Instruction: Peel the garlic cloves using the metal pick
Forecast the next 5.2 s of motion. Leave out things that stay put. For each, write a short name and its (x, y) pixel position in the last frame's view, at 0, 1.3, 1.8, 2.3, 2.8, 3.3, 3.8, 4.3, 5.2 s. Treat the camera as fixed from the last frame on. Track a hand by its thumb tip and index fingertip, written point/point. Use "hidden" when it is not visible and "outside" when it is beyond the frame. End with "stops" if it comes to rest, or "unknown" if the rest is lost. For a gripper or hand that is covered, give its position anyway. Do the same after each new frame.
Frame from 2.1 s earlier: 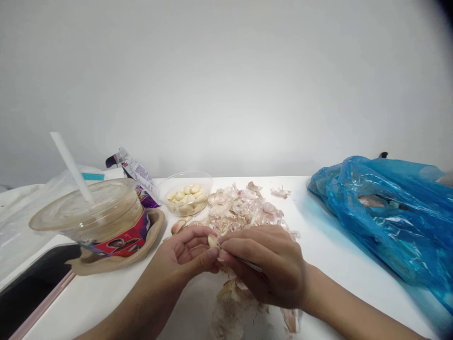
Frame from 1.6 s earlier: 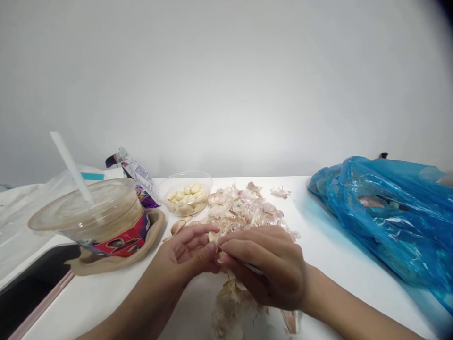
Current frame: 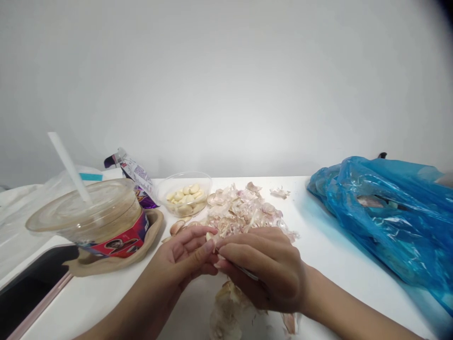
small garlic clove: (211, 238) (212, 241) (213, 243) stops
thin metal pick: (243, 270) (244, 275) (242, 281) (242, 281) (243, 282) (242, 285) (245, 287) (247, 287) (245, 294)
left hand: (219, 240)/(219, 232) (223, 242)/(223, 236) (224, 245)/(225, 238) (223, 244)/(223, 237) (222, 246)/(222, 237) (224, 257)/(227, 240) (226, 246)/(227, 240) (222, 246)/(228, 239) (219, 244)/(226, 242)
right hand: (224, 270)/(221, 269) (228, 265)/(225, 273) (228, 266)/(225, 276) (229, 265)/(223, 274) (225, 267)/(220, 274) (223, 270)/(220, 275) (224, 270)/(223, 275) (223, 269)/(219, 274) (220, 276)/(228, 285)

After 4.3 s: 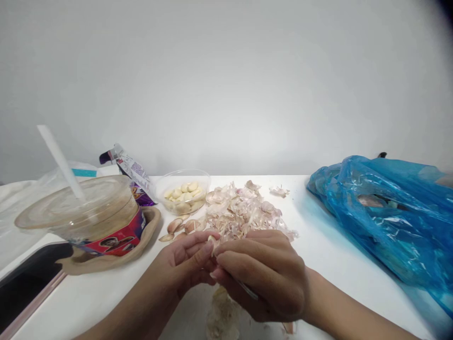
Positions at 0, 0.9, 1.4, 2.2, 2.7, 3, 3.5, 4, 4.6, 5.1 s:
thin metal pick: (245, 288) (243, 295) (242, 295) (242, 298) (242, 304) (243, 302) (243, 304) (241, 304) (237, 308) (241, 306)
left hand: (220, 245)/(226, 238) (216, 243)/(224, 241) (217, 249)/(224, 240) (218, 245)/(227, 242) (220, 253)/(227, 244) (220, 247)/(226, 239) (220, 250)/(228, 246) (220, 251)/(229, 249) (218, 254)/(228, 244) (220, 251)/(227, 254)
right hand: (220, 269)/(216, 274) (216, 277)/(225, 285) (216, 279)/(227, 289) (214, 279)/(224, 287) (216, 284)/(224, 293) (216, 283)/(222, 287) (214, 283)/(220, 286) (214, 284)/(226, 292) (214, 286)/(223, 290) (215, 285)/(227, 293)

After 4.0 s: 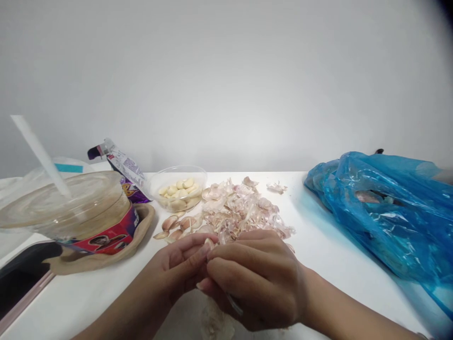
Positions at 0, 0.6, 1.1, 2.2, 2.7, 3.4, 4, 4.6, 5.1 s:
thin metal pick: (234, 304) (230, 308) (234, 307) (236, 306) (248, 305) (258, 308) (255, 309) (251, 313) (251, 314)
left hand: (215, 249)/(224, 247) (213, 252)/(223, 242) (215, 249)/(221, 251) (213, 249)/(221, 245) (209, 254)/(219, 238) (208, 247)/(214, 251) (212, 249)/(216, 238) (213, 257)/(216, 243) (209, 253)/(216, 242)
right hand: (206, 285)/(219, 291) (205, 287)/(216, 289) (206, 285)/(221, 292) (205, 285)/(218, 290) (214, 282)/(216, 281) (218, 278)/(217, 269) (215, 283)/(215, 278) (211, 287)/(217, 284) (212, 287)/(218, 285)

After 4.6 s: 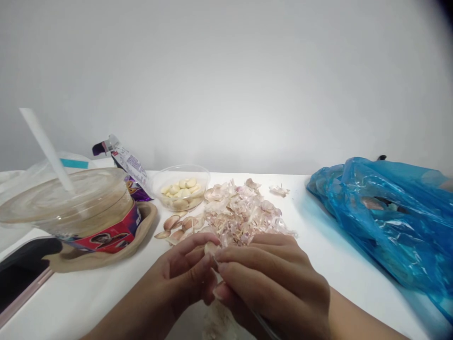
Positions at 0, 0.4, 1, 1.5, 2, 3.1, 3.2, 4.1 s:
thin metal pick: (260, 320) (261, 321) (268, 305) (262, 267) (257, 266) (257, 282) (257, 282) (252, 289)
left hand: (218, 260)/(220, 245) (212, 255)/(220, 244) (212, 251)/(220, 258) (214, 241)/(221, 246) (222, 245)/(222, 251) (223, 255)/(224, 255) (223, 257)/(223, 256) unknown
right hand: (219, 291)/(223, 288) (220, 292)/(224, 289) (227, 276)/(225, 270) (234, 255)/(227, 252) (235, 256)/(228, 263) (228, 265)/(226, 270) (228, 265)/(226, 270) (232, 267)/(230, 282)

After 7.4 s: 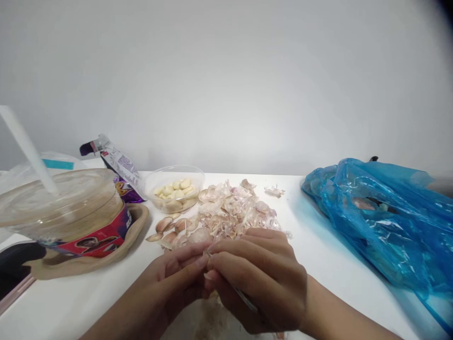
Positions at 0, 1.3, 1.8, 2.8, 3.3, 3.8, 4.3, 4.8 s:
thin metal pick: (242, 297) (224, 294) (225, 304) (245, 308) (245, 308) (245, 308) (243, 310) (234, 306)
left hand: (214, 272)/(225, 244) (217, 271)/(227, 256) (225, 277)/(233, 254) (207, 273)/(210, 240) (207, 271)/(216, 240) (211, 268)/(221, 237) (214, 267)/(221, 244) (214, 268)/(221, 245)
right hand: (224, 273)/(217, 286) (211, 276)/(218, 289) (205, 282)/(218, 291) (218, 278)/(215, 286) (220, 276)/(220, 293) (217, 277)/(219, 292) (211, 278)/(218, 290) (211, 279)/(221, 294)

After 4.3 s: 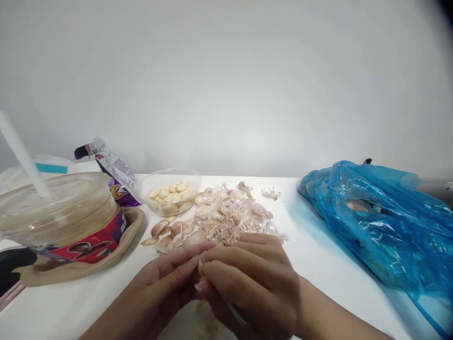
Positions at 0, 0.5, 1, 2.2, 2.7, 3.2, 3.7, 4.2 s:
small garlic clove: (201, 268) hidden hidden (202, 278) (198, 276) (197, 284) (193, 291) (191, 288)
thin metal pick: (236, 314) (229, 310) (218, 304) (232, 308) (236, 306) (236, 306) (236, 308) (239, 303)
left hand: (209, 271)/(217, 248) (210, 272)/(217, 249) (216, 271)/(228, 259) (215, 277)/(224, 260) (207, 270)/(207, 283) (212, 274)/(211, 285) (211, 267)/(215, 272) (214, 267)/(214, 275)
right hand: (206, 282)/(212, 294) (206, 283)/(215, 298) (201, 287)/(207, 294) (209, 283)/(210, 293) (206, 282)/(200, 285) (214, 279)/(200, 284) (206, 281)/(199, 285) (211, 282)/(204, 289)

